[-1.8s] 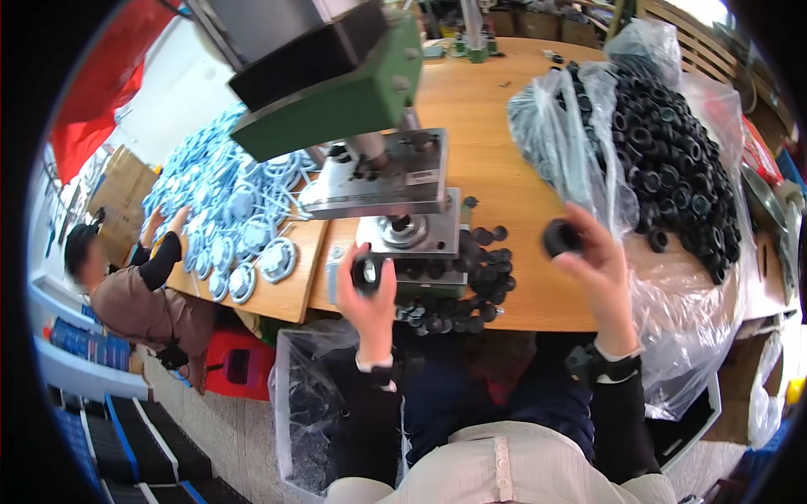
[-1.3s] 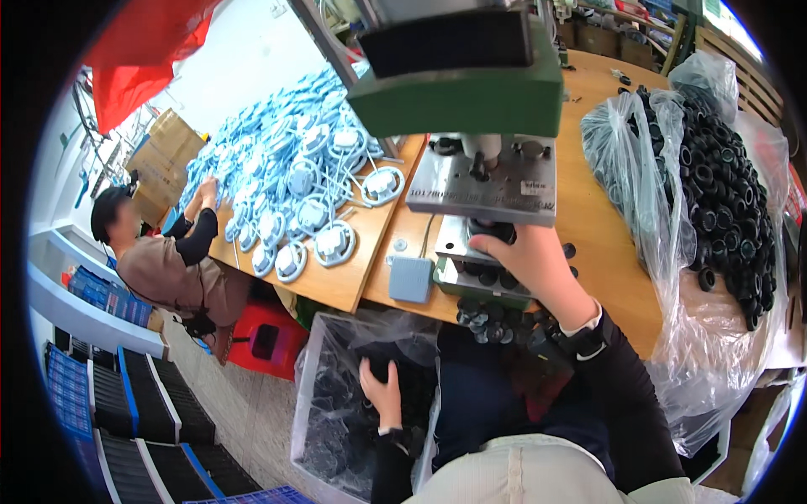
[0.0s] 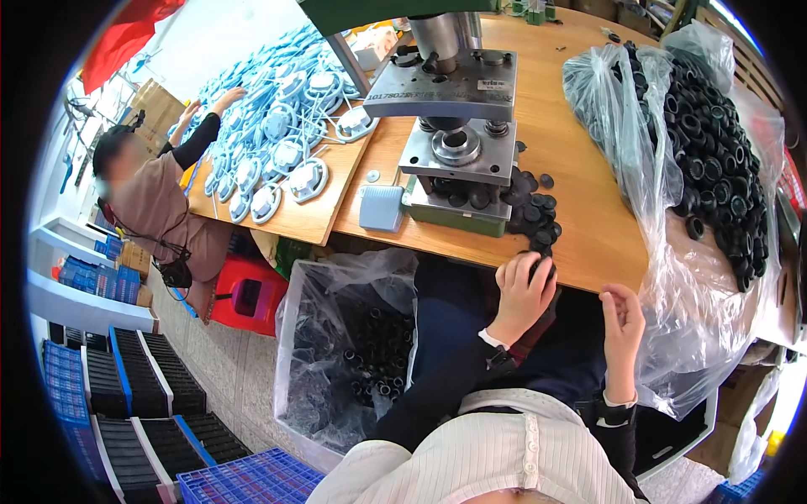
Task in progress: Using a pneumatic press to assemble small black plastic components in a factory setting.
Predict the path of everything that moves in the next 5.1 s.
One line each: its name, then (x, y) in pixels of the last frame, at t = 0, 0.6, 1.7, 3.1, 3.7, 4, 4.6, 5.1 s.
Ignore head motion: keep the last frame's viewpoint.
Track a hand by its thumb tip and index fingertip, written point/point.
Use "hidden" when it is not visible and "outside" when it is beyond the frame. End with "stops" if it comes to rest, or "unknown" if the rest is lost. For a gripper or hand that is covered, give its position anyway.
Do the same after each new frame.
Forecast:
black rubber toy tire: (444, 122) (444, 122) (444, 122) (444, 122) (444, 122) (448, 120) (391, 253) hidden
black rubber toy tire: (695, 227) (695, 227) (690, 227) (703, 256) (600, 195) (533, 156) (500, 166) (475, 164)
left hand: (550, 280)/(548, 260) (502, 334)/(509, 318) (478, 327)/(479, 318) (476, 331)/(475, 322) (429, 285)/(429, 278) (467, 143)/(434, 115) (409, 245)/(386, 230) (375, 303)/(357, 295)
right hand: (607, 296)/(607, 291) (602, 308)/(604, 301) (684, 236)/(702, 227) (693, 261)/(708, 241) (585, 212)/(602, 176) (509, 174)/(535, 131) (473, 174)/(491, 128) (444, 157)/(455, 129)

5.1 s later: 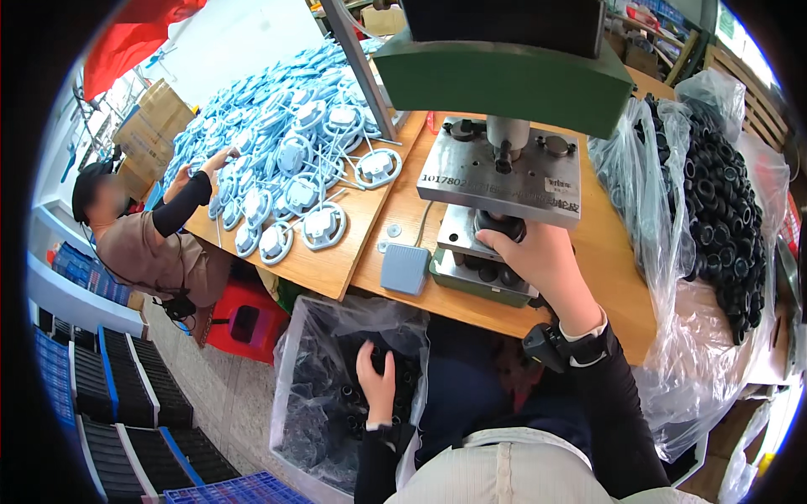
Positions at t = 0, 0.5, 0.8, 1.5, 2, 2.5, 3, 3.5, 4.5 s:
black rubber toy tire: (499, 227) (445, 220) (452, 221) (477, 225) (383, 370) hidden hidden hidden hidden
black rubber toy tire: hidden hidden (686, 266) (677, 314) (517, 228) (499, 225) hidden hidden hidden
black rubber toy tire: hidden hidden hidden hidden hidden hidden hidden (684, 254) (637, 255)
left hand: (388, 356)/(370, 346) (402, 263)/(401, 245) (421, 267)/(411, 240) (512, 225)/(484, 206) (401, 369)/(375, 358) (417, 266)/(407, 245) (401, 257)/(396, 233) (477, 197)/(462, 184) (366, 366)/(353, 361)
right hand: (484, 236)/(497, 207) (655, 289)/(674, 269) (682, 278)/(687, 259) (683, 314)/(670, 284) (504, 247)/(517, 210) (511, 254)/(530, 208) (706, 282)/(700, 277) (680, 259)/(692, 255) (630, 275)/(637, 254)

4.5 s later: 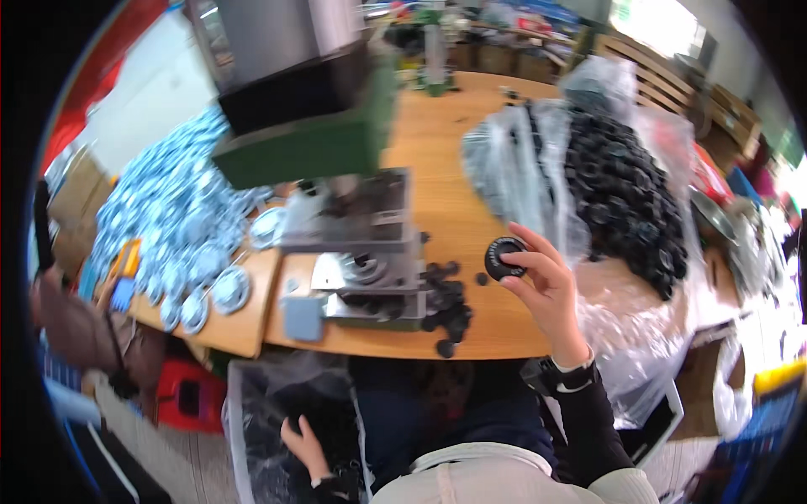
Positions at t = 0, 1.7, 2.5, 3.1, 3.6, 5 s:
black rubber toy tire: (506, 258) (370, 264) (343, 270) (322, 275) (326, 292) hidden
black rubber toy tire: hidden hidden hidden (591, 252) (590, 249) (357, 261)
left hand: (300, 418)/(288, 416) (317, 314)/(308, 296) (308, 316)/(298, 298) (342, 256)/(315, 239) (341, 286)/(318, 272) (326, 322)/(315, 301)
right hand: (503, 279)/(506, 257) (360, 275)/(368, 238) (567, 316)/(568, 305) (598, 308)/(601, 304) (583, 254)/(598, 246) (419, 307)/(437, 251)

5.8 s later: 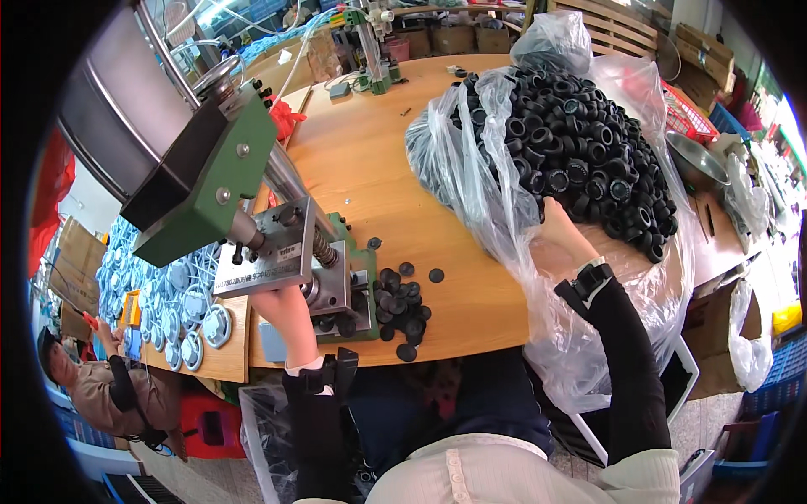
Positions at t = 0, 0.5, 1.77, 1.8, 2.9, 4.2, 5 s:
black rubber toy tire: hidden (575, 207) (324, 271) (322, 270) hidden (313, 447) hidden
black rubber toy tire: hidden hidden hidden hidden hidden (332, 283) (301, 279)
left hand: (290, 266)/(278, 260) (307, 266)/(290, 261) (302, 339)/(287, 326) (302, 335)/(287, 321) (286, 320)/(263, 304) (323, 444)/(303, 444) (305, 328)/(299, 309)
right hand: (529, 229)/(541, 205) (566, 220)/(576, 201) (323, 287)/(323, 250) (322, 285)/(320, 249) (561, 219)/(559, 195) (345, 301)/(336, 259) (339, 307)/(336, 256)

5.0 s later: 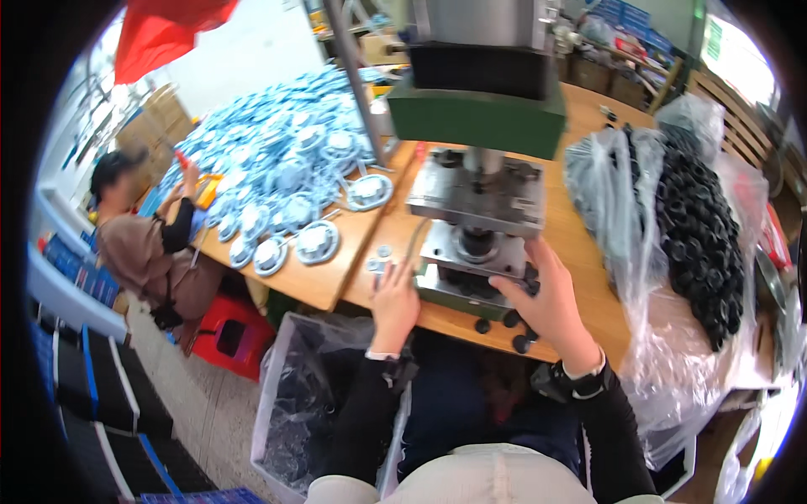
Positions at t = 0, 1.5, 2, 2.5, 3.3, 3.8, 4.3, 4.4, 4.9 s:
black rubber toy tire: (477, 236) (389, 320) (353, 396) hidden hidden hidden hidden hidden hidden
black rubber toy tire: hidden (505, 245) (489, 233) (479, 238) (453, 243) (435, 247) (438, 248) (428, 254) hidden
black rubber toy tire: hidden hidden hidden hidden hidden (646, 238) (678, 252) (657, 255) (516, 259)
left hand: (409, 285)/(411, 264) (403, 318)/(378, 304) (367, 391)/(352, 397) (361, 368)/(343, 363) (385, 287)/(384, 267) (442, 231)/(419, 216) (455, 239)/(436, 226) (441, 253)/(419, 238) (346, 386)/(320, 387)
right hand: (503, 277)/(523, 231) (500, 270)/(511, 230) (495, 252)/(504, 220) (510, 280)/(523, 228) (664, 295)/(670, 284) (636, 247)/(655, 232) (665, 263)/(682, 235) (645, 273)/(662, 239) (516, 282)/(534, 247)

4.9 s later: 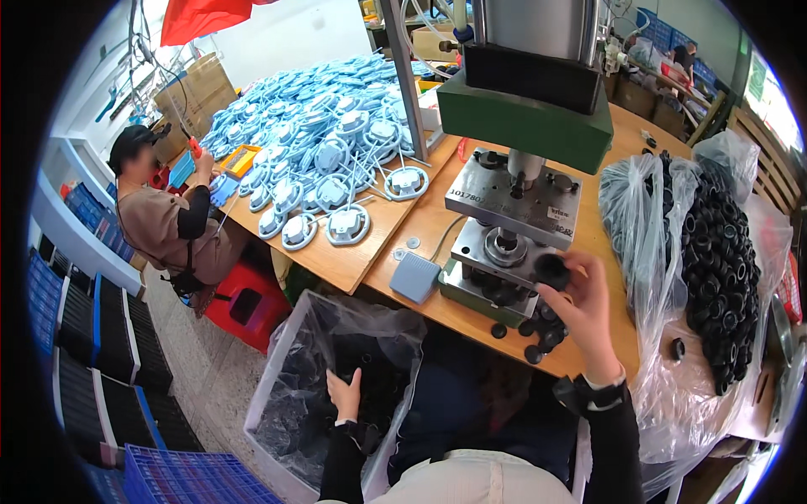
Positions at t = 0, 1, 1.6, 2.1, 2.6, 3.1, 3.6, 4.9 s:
black rubber toy tire: (551, 270) (523, 245) (511, 242) (500, 238) (353, 372) hidden hidden hidden
black rubber toy tire: (677, 349) (677, 349) (672, 351) (702, 344) (531, 256) (509, 247) hidden (365, 378)
left hand: (359, 368)/(333, 365) (429, 279)/(430, 260) (459, 268)/(447, 233) (511, 238)/(493, 222) (367, 366)/(355, 363) (430, 286)/(427, 265) (424, 270)/(424, 251) (379, 377)/(361, 371)
right hand: (547, 292)/(569, 261) (522, 274)/(548, 242) (655, 360)/(670, 340) (659, 361)/(682, 320) (511, 268)/(527, 237) (508, 268)/(526, 227) (677, 312)/(688, 300) (525, 269)/(538, 233)

